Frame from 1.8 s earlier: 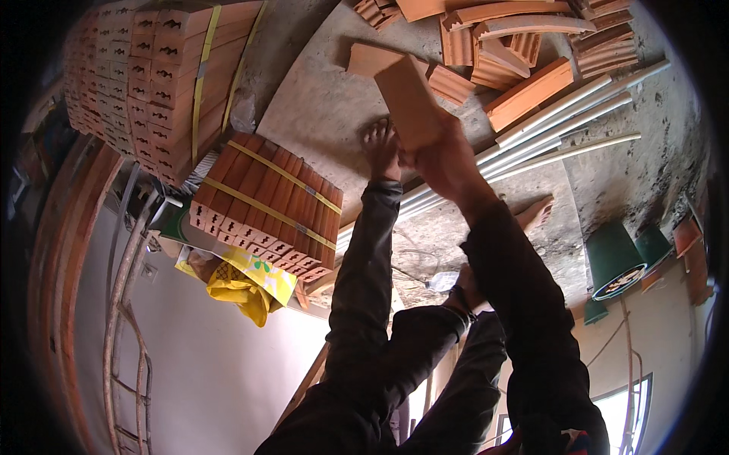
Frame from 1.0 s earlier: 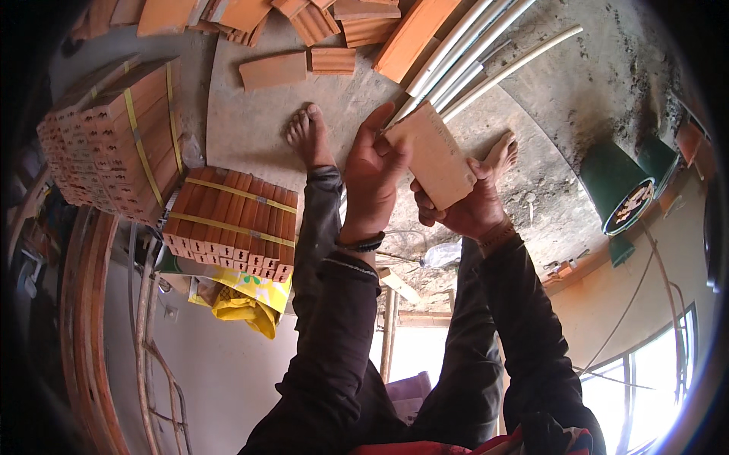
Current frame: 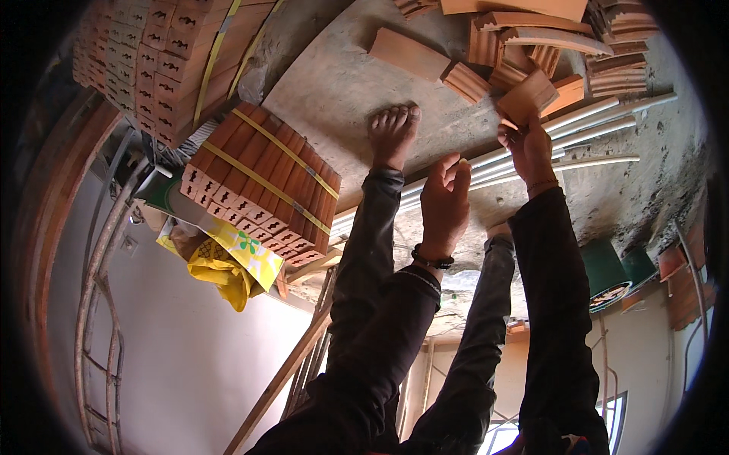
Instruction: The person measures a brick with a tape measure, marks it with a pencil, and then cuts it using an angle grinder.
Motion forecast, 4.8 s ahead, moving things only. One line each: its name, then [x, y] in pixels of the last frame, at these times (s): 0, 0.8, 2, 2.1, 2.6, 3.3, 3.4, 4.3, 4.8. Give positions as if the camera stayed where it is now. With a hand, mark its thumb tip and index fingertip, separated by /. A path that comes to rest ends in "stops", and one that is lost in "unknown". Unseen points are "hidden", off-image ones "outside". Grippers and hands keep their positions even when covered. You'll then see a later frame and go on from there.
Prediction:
rectangular terracotta tile piece: [527, 99] [511, 95] [511, 95] [511, 95] [511, 95] [511, 95] [511, 95] [536, 97] [499, 187]
short ribbed terracotta tile piece: [544, 59] [544, 59] [544, 59] [550, 62] [561, 84] [506, 199] [499, 193] [460, 59] [460, 59]
left hand: [464, 165]/[458, 157] [452, 153]/[453, 146] [450, 156]/[448, 149] [458, 157]/[456, 151] [462, 162]/[459, 156] [501, 177]/[497, 163] [498, 173]/[492, 156] [446, 154]/[433, 144] [458, 158]/[447, 153]
right hand: [532, 111]/[510, 110] [461, 55]/[504, 63] [517, 66]/[530, 63] [547, 72]/[554, 64] [566, 98]/[558, 103] [500, 219]/[474, 215] [497, 209]/[475, 203] [508, 88]/[545, 96] [460, 182]/[482, 157]

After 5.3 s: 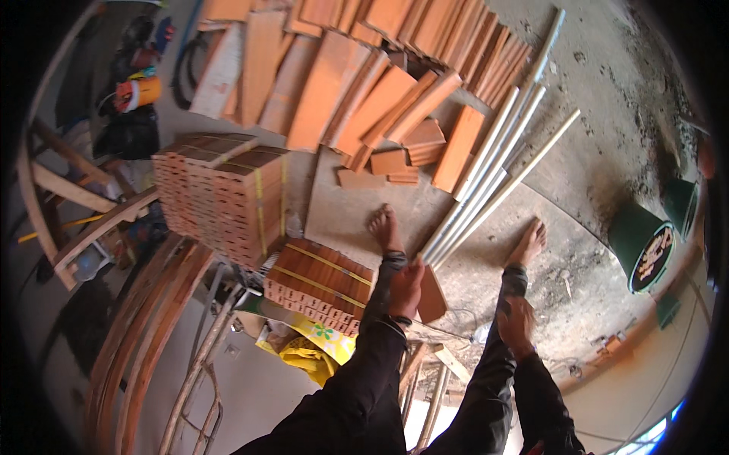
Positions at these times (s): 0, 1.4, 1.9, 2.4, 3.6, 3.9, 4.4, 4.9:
orange brick tile with a broken end: hidden hidden hidden hidden hidden hidden outside [177, 34]
left hand: [424, 259]/[423, 273] outside/[428, 417] unknown
right hand: [502, 316]/[510, 297] outside unknown

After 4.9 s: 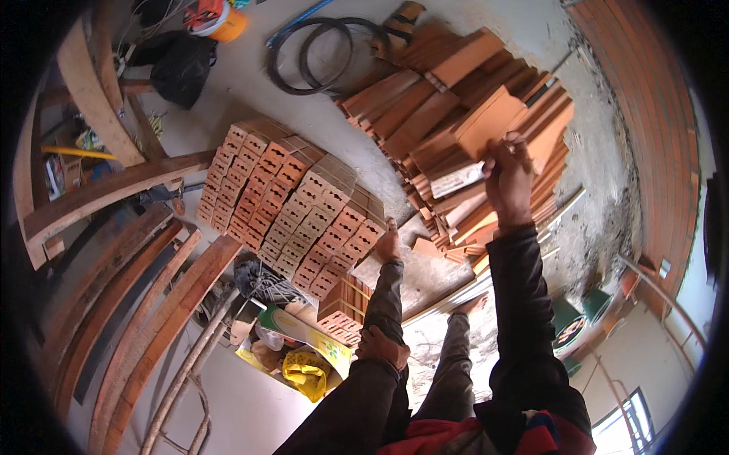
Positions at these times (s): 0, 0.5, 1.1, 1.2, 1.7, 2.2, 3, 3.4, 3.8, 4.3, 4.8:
orange brick tile with a broken end: [491, 123] [525, 277] [546, 359] [542, 366] [509, 375] [512, 394] [516, 373] [514, 392] [524, 403] [517, 391] [517, 389]
left hand: [403, 343]/[377, 329] [398, 348]/[369, 330] [410, 341]/[396, 324] [429, 340]/[420, 322] [520, 366]/[510, 368] [527, 383]/[515, 381] [524, 370]/[520, 367] [521, 391]/[518, 387] [524, 404]/[524, 400] [534, 379]/[536, 375] [527, 381]/[530, 380]
right hand: [496, 143]/[501, 132] [521, 296]/[522, 272] [539, 367]/[539, 359] [536, 373]/[537, 364] [506, 379]/[503, 374] [480, 385]/[469, 373] [507, 407]/[501, 404] [503, 413]/[499, 409] [519, 407]/[519, 405] [513, 392]/[515, 394] [513, 389]/[514, 392]

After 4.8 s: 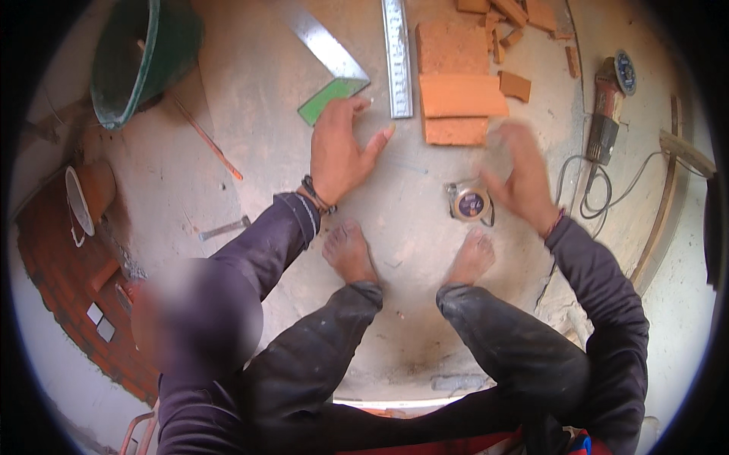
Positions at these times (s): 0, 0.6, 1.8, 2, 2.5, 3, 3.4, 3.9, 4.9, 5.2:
tape measure: [469, 204] [470, 185] [538, 101] [533, 108] [534, 101] [536, 101] [536, 102] [539, 100] [501, 175] [460, 193]
thin metal marking nail: [409, 165] [409, 165] [409, 165] [409, 165] [398, 160] [488, 110] [490, 104] [494, 105] [474, 141] [468, 151]
left hand: [386, 131]/[367, 106] [455, 180]/[448, 155] [440, 81]/[420, 70] [432, 78]/[412, 68] [435, 81]/[414, 69] [434, 79]/[415, 69] [435, 79]/[415, 69] [437, 79]/[419, 69] [455, 152]/[444, 142] [363, 91]/[341, 70]
right hand: [481, 173]/[492, 135] [474, 218]/[467, 165] [533, 118]/[536, 81] [523, 129]/[532, 107] [413, 165]/[417, 163] [483, 122]/[477, 124] [487, 116]/[476, 120] [488, 112]/[484, 121] [473, 189]/[505, 143] [447, 205]/[459, 168]

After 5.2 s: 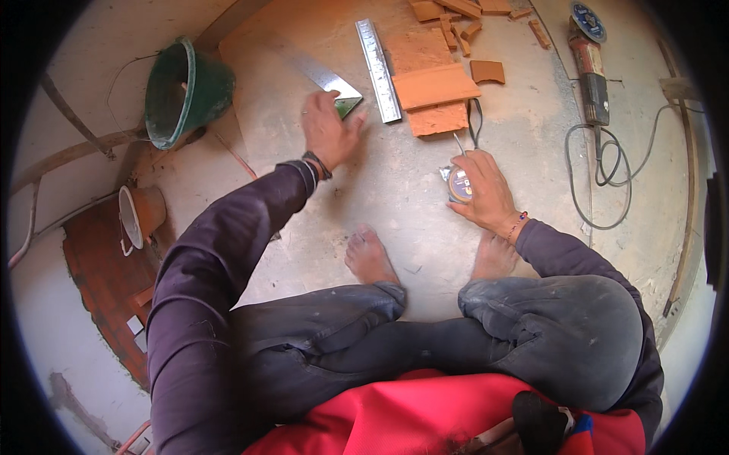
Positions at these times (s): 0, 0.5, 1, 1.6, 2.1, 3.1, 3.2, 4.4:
thin metal marking nail: [459, 143] [493, 125] [482, 97] [477, 101] [479, 99] [465, 78] [465, 77] [500, 142]
try square with green handle: [341, 92] [356, 97] [445, 99] [445, 98] [446, 98] [450, 102] [450, 102] [423, 104]
left hand: [360, 109]/[339, 95] [356, 128]/[338, 107] [433, 132]/[426, 103] [438, 128]/[447, 87] [435, 127]/[446, 83] [434, 127]/[447, 77] [434, 127]/[447, 76] [409, 134]/[402, 106]
right hand: [455, 203]/[455, 161] [476, 171]/[485, 139] [457, 120]/[465, 104] [455, 120]/[462, 105] [457, 118]/[464, 105] [471, 83]/[469, 76] [470, 82]/[467, 76] [502, 145]/[502, 146]

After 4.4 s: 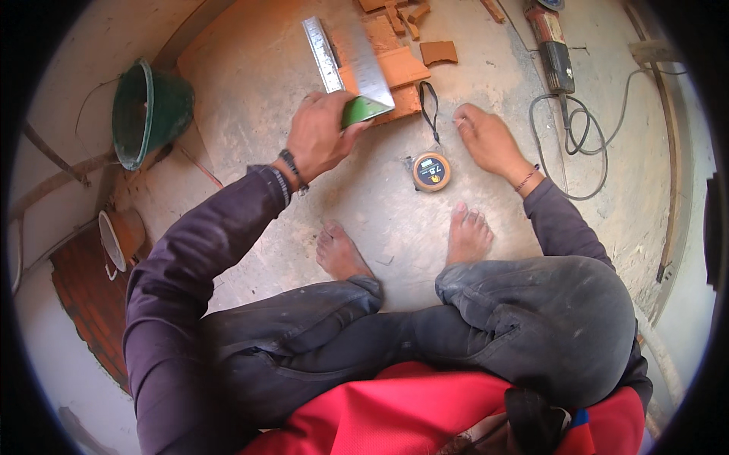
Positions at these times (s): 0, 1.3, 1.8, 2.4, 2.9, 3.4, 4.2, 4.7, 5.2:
orange brick tile with a broken end: [390, 71] [383, 30] [382, 35] [382, 35] [382, 35] [382, 35] [382, 35] [382, 35] [406, 34]
thin metal marking nail: [458, 122] hidden [479, 159] hidden hidden hidden hidden hidden hidden
try square with green handle: [371, 93] [289, 110] stops
red angle grinder: [550, 38] [545, 32] [592, 11] [570, 21] [554, 68] [547, 66] [490, 55] [415, 46] [387, 54]
left hand: [361, 125]/[350, 98] [401, 67]/[378, 28] [590, 109]/[556, 50] [548, 106]/[494, 43] [531, 152]/[503, 65] [530, 151]/[496, 73] [510, 85]/[480, 54] [406, 54]/[398, 46] [359, 62]/[351, 36]
right hand: [459, 124]/[460, 126] [529, 53]/[534, 55] [549, 43]/[534, 18] [536, 19]/[519, 5] [585, 77]/[540, 49] [575, 68]/[529, 46] [463, 88]/[467, 65] [397, 88]/[405, 65] [373, 90]/[383, 74]

